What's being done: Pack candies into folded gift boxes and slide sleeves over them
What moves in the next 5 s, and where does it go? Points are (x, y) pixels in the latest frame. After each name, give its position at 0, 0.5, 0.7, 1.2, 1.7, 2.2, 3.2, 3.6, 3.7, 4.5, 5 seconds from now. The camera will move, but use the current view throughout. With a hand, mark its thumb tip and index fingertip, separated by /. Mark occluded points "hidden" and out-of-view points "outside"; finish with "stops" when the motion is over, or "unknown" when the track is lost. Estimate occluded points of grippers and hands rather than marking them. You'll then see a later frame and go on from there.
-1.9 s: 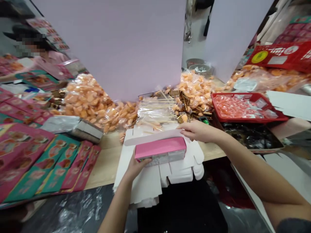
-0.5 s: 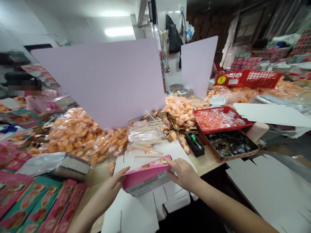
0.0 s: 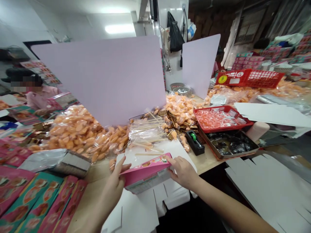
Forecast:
filled pink gift box: (147, 174) (147, 174) (146, 174) (149, 175) (146, 176) (151, 166) (147, 172) (149, 171) (151, 171) (156, 166) (149, 172)
left hand: (123, 175)/(123, 158) (126, 175)/(122, 155) (123, 177)/(118, 168) (133, 187)/(128, 171) (157, 178)/(160, 159) (158, 174)/(163, 157) (157, 176)/(161, 172) (165, 167)/(162, 160) (166, 168)/(162, 160) (150, 176)/(150, 160) (143, 183)/(147, 178)
right hand: (169, 169)/(167, 159) (170, 170)/(166, 160) (170, 170)/(166, 160) (173, 170)/(168, 159) (182, 164)/(181, 153) (199, 142)/(201, 145) (166, 167)/(170, 153) (168, 170)/(171, 153) (168, 173)/(172, 155) (202, 145)/(204, 148) (178, 172)/(177, 165)

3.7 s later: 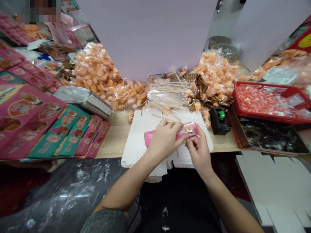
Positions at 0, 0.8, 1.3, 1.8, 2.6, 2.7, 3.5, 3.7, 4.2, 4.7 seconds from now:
filled pink gift box: (172, 135) (172, 131) (173, 133) (175, 134) (158, 125) (146, 120) (107, 135) (108, 143) (114, 132) (114, 132)
left hand: (186, 136)/(183, 127) (167, 137)/(169, 123) (160, 142)/(165, 139) (156, 148)/(161, 141) (138, 151)/(118, 135) (121, 153)/(92, 141) (102, 160)/(93, 155) (111, 159)/(110, 148) (158, 145)/(164, 129) (182, 127)/(196, 127)
right hand: (187, 141)/(195, 125) (231, 125)/(231, 129) (198, 143)/(197, 136) (163, 142)/(173, 128) unknown

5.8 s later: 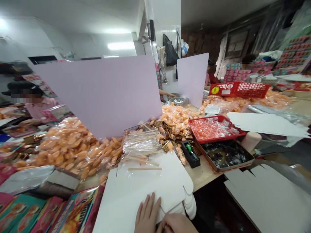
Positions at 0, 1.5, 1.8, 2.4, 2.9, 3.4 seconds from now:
clear packet of wooden skewers: (145, 168) (145, 168) (145, 168) (144, 141) (143, 145) (143, 151)
left hand: (155, 217)/(160, 199) (157, 225)/(161, 201) (139, 227)/(139, 209) outside/(136, 222) (121, 170)/(123, 161) (120, 164)/(121, 156)
right hand: (169, 229)/(164, 230) outside (165, 210)/(163, 208) (146, 151)/(138, 155) (148, 159)/(141, 161) (177, 220)/(166, 209)

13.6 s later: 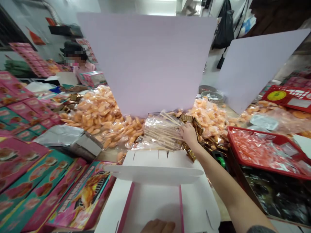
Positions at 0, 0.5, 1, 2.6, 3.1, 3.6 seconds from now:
white and pink folding box blank: hidden hidden (153, 202) (161, 195) (153, 189) (155, 189)
clear packet of wooden skewers: (168, 122) (172, 123) (191, 213) (168, 208) (160, 200) (161, 208)
right hand: (181, 128)/(180, 130) (186, 131)/(184, 132) outside outside/(180, 227) outside/(210, 224) (308, 191)/(304, 187)

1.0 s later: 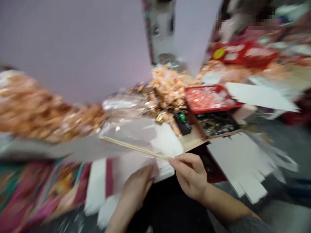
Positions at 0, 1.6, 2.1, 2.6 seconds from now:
white and pink folding box blank: (129, 165) (133, 157) stops
clear packet of wooden skewers: (136, 148) (141, 162) (139, 163) (140, 167)
right hand: (177, 157)/(171, 150) (155, 179)/(152, 168) (173, 167)/(168, 155) (225, 115)/(224, 114)

